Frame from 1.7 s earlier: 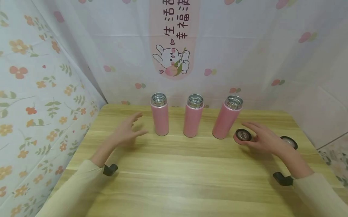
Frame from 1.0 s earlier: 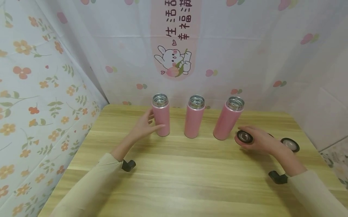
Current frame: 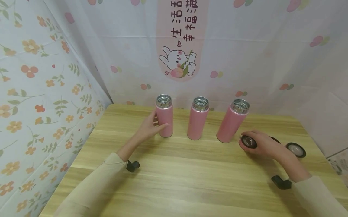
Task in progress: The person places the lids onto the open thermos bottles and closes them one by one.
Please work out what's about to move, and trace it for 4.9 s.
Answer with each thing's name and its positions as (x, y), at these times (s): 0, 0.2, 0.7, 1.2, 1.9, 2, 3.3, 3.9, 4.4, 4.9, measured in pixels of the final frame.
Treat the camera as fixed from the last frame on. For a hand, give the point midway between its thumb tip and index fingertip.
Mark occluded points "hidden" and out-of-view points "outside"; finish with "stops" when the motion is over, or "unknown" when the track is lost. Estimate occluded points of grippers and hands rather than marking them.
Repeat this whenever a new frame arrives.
pink thermos lid: (248, 143) (249, 144) (249, 148) (244, 149) (236, 151) (233, 151) (219, 144) (213, 140) (209, 133) (202, 129)
right hand: (246, 144) (247, 146) (247, 149) (242, 149) (233, 151) (231, 151) (217, 146) (212, 142) (207, 136) (201, 131)

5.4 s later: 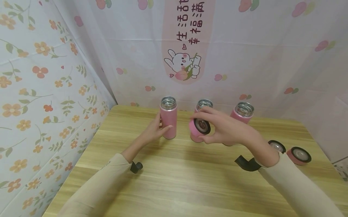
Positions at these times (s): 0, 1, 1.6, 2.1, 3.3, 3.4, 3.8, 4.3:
pink thermos lid: (200, 127) (191, 126) (183, 120) (178, 114) (171, 98) stops
right hand: (197, 130) (187, 131) (180, 122) (176, 116) (172, 100) stops

